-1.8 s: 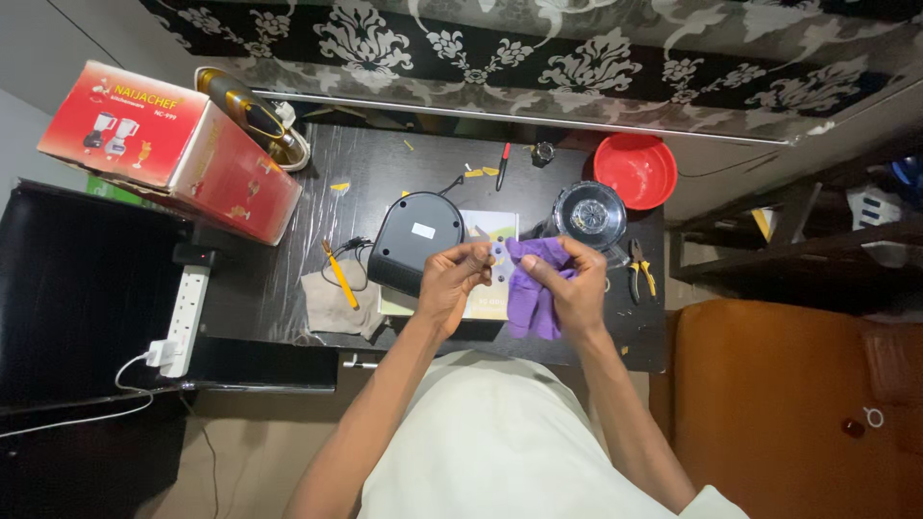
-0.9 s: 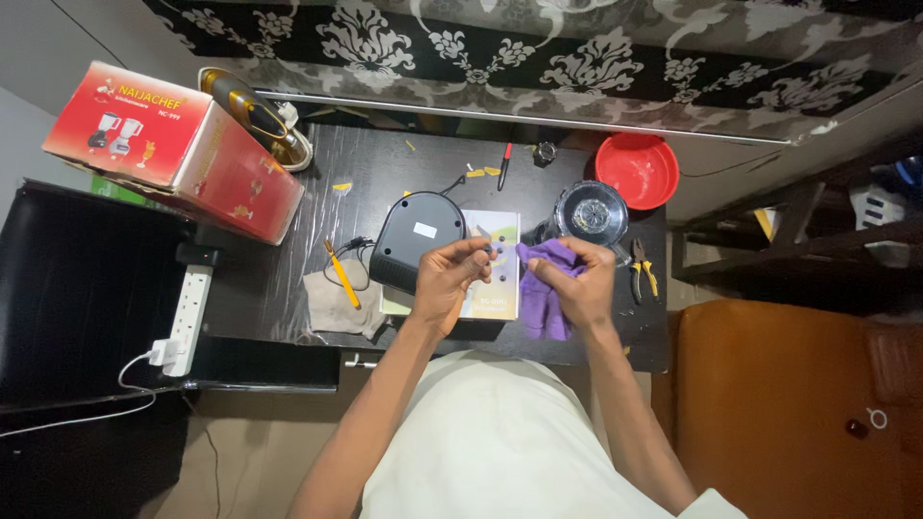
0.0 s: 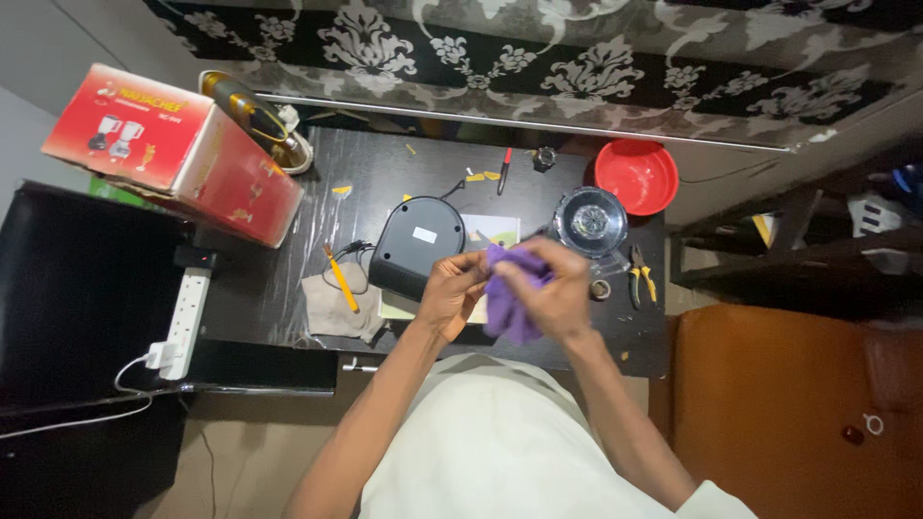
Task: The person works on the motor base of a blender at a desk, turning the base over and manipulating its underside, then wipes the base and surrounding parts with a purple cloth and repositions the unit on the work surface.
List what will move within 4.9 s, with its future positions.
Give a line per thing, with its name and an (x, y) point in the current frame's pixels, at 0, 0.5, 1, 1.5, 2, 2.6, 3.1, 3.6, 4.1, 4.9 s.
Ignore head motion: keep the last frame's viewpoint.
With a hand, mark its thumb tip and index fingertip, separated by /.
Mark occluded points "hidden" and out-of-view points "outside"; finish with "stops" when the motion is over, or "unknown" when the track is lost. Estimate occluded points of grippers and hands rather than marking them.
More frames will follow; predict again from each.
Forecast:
purple cloth: (511, 294) (534, 291) (537, 285) (559, 282) (574, 302) (530, 296) (526, 288) (553, 277) (527, 299) (539, 290)
small black rubber foot: (468, 248) (457, 242) (432, 235) stops
small black rubber foot: (501, 282) (501, 282) (501, 282) (501, 282) hidden hidden hidden (521, 256) (513, 253) (504, 245)
left hand: (484, 264)/(494, 258) (450, 245)/(454, 237) (432, 239)/(432, 230) (489, 265)/(497, 260) (491, 285)/(493, 285) (527, 275)/(534, 282) (515, 268)/(523, 260) (509, 263)/(518, 259) (505, 254)/(513, 254) (494, 251)/(499, 248)
right hand: (504, 267)/(512, 257) (520, 264)/(528, 258) (524, 258)/(530, 251) (560, 248)/(564, 247) (581, 273)/(586, 271) (534, 248)/(543, 257) (532, 242)/(539, 250) (563, 235)/(570, 239) (530, 254)/(531, 254) (540, 248)/(542, 248)

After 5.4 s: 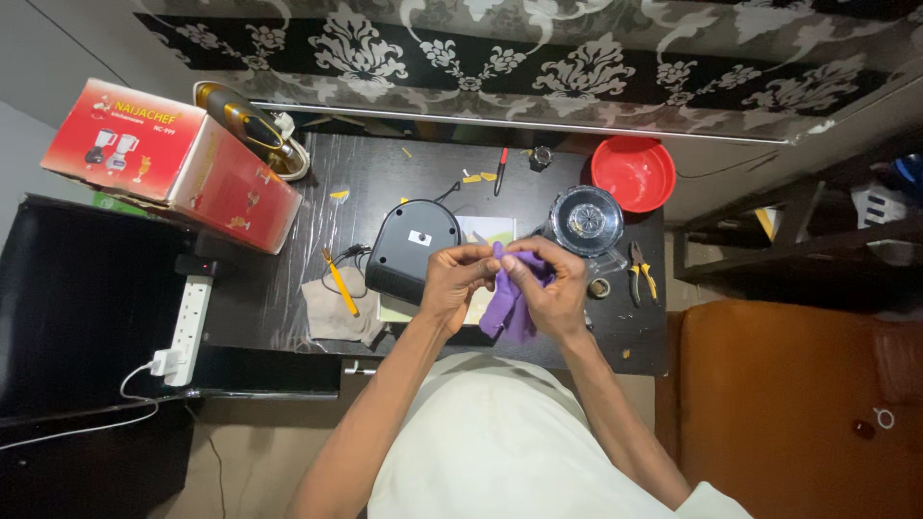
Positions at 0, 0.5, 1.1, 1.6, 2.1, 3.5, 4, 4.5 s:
purple cloth: (509, 298) (519, 289) (500, 289) (506, 290) (510, 286) (522, 305) (509, 291) (517, 258)
small black rubber foot: (495, 259) hidden hidden (423, 236) (424, 243) hidden hidden hidden
left hand: (493, 263)/(493, 256) (504, 269)/(506, 259) (487, 253)/(492, 249) (421, 240)/(419, 239) (419, 248)/(422, 237) (495, 247)/(497, 230) (482, 248)/(490, 241) (489, 250)/(496, 239)
right hand: (507, 262)/(507, 257) (512, 252)/(514, 243) (498, 270)/(499, 254) (503, 257)/(505, 248) (512, 254)/(516, 246) (516, 248)/(510, 259) (529, 266)/(510, 246) (510, 262)/(515, 232)

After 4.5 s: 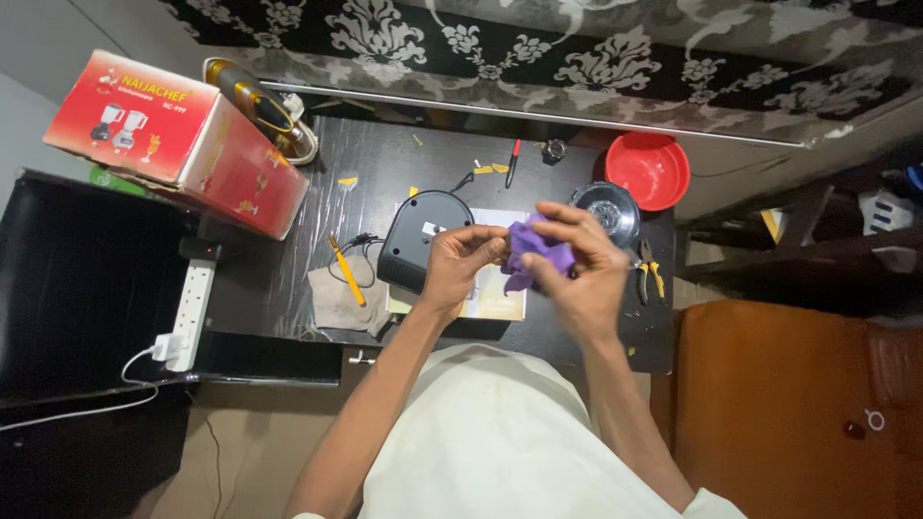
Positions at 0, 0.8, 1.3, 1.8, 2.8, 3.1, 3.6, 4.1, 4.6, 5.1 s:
purple cloth: (534, 254) (569, 281) (541, 298) (534, 293) (545, 301) (538, 296) (538, 298) (532, 285) (523, 294) (524, 276)
small black rubber foot: (505, 238) (530, 249) (527, 257) (523, 264) (527, 269) (530, 267) (527, 263) (524, 259) (505, 257) (431, 226)
left hand: (502, 244)/(508, 233) (516, 252)/(525, 247) (515, 262)/(526, 257) (516, 264)/(524, 261) (520, 271)/(525, 263) (522, 274)/(528, 260) (521, 268)/(526, 259) (517, 266)/(517, 257) (500, 262)/(498, 251) (432, 232)/(428, 224)
right hand: (526, 258)/(533, 227) (563, 263)/(571, 243) (540, 284)/(546, 268) (541, 267)/(543, 259) (545, 273)/(546, 267) (540, 262)/(543, 256) (531, 280)/(532, 272) (532, 255)/(534, 251) (524, 260)/(524, 257) (530, 241)/(529, 237)

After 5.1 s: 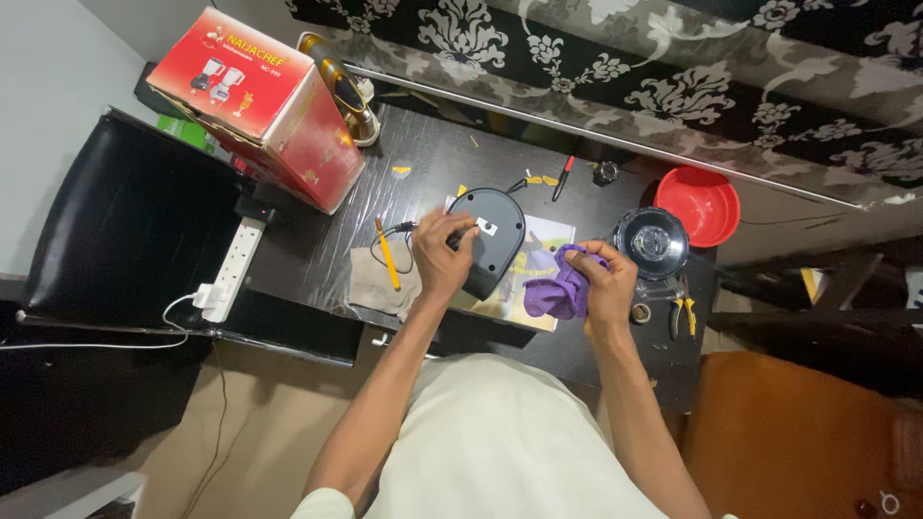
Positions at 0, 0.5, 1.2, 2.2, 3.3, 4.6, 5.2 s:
purple cloth: (560, 288) (560, 293) (558, 299) (563, 321) (567, 296) (575, 285) (575, 284)
small black rubber foot: (554, 248) (554, 248) (563, 263) (576, 258) (561, 264) hidden hidden
left hand: (475, 230)/(472, 222) (471, 235)/(474, 223) (459, 239)/(459, 219) (562, 265)/(571, 255) (553, 269)/(558, 260) (555, 271)/(563, 264) (557, 280)/(560, 269)
right hand: (571, 254)/(571, 250) (576, 263)/(575, 260) (560, 264)/(567, 259) (584, 263)/(570, 267) (592, 290)/(576, 264) (577, 275)/(588, 255) (582, 268)/(597, 252)

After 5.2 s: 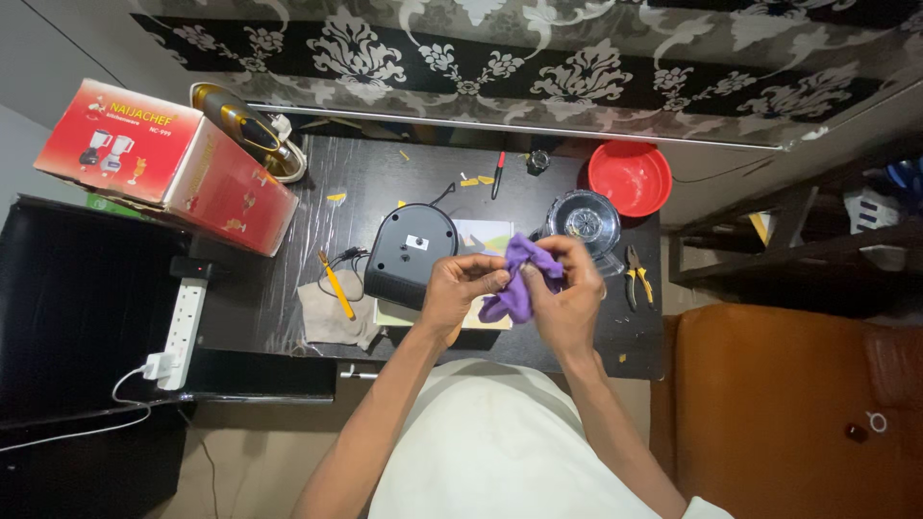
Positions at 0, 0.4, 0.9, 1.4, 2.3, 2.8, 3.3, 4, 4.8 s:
purple cloth: (518, 281) (528, 284) (510, 288) (505, 295) (522, 286) (519, 300) (512, 305) (517, 313) (599, 229)
small black rubber foot: hidden (497, 266) hidden hidden (500, 272) hidden hidden (502, 284) (492, 286)
left hand: (504, 279)/(506, 267) (486, 266)/(498, 265) (500, 280)/(503, 273) (493, 274)/(498, 271) (487, 274)/(498, 276) (499, 280)/(507, 283) (502, 285)/(503, 279) (506, 290)/(508, 286) (490, 290)/(492, 291)
right hand: (520, 264)/(532, 246) (527, 265)/(534, 246) (514, 273)/(508, 251) (513, 280)/(503, 259) (525, 269)/(522, 251) (523, 276)/(515, 267) (517, 278)/(510, 271) (517, 297)/(512, 285) (568, 248)/(576, 209)

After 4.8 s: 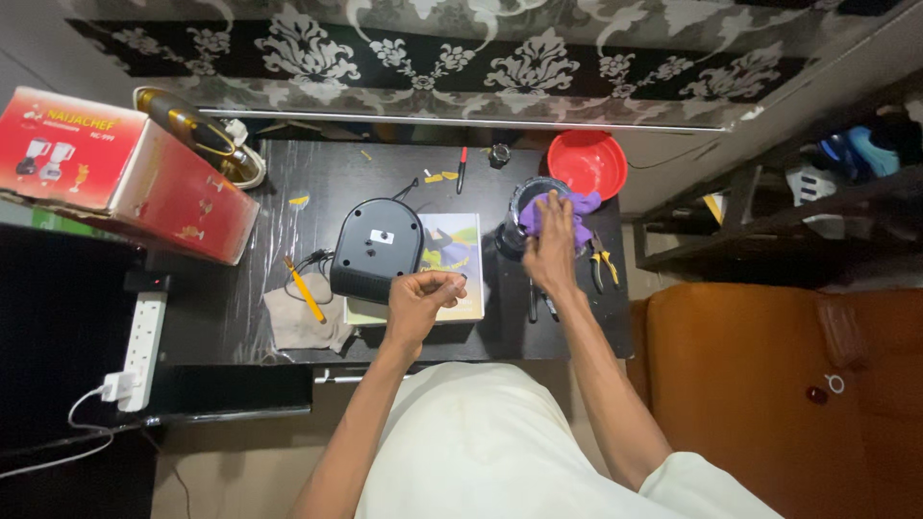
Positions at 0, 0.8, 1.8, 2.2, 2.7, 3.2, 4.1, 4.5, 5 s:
small black rubber foot: (463, 278) (439, 279) (446, 230) (443, 230) (446, 230) (443, 229) hidden hidden hidden
left hand: (461, 282)/(463, 284) (437, 278)/(442, 288) (448, 277)/(368, 215) (449, 274)/(371, 218) (445, 275)/(370, 217) (444, 271)/(367, 217) (442, 278)/(364, 224) (444, 277)/(366, 225) (454, 275)/(366, 223)
right hand: (535, 239)/(541, 200) (442, 289)/(437, 277) (452, 231)/(451, 231) (450, 230)/(446, 229) (447, 228)/(447, 224) (442, 228)/(442, 218) stops

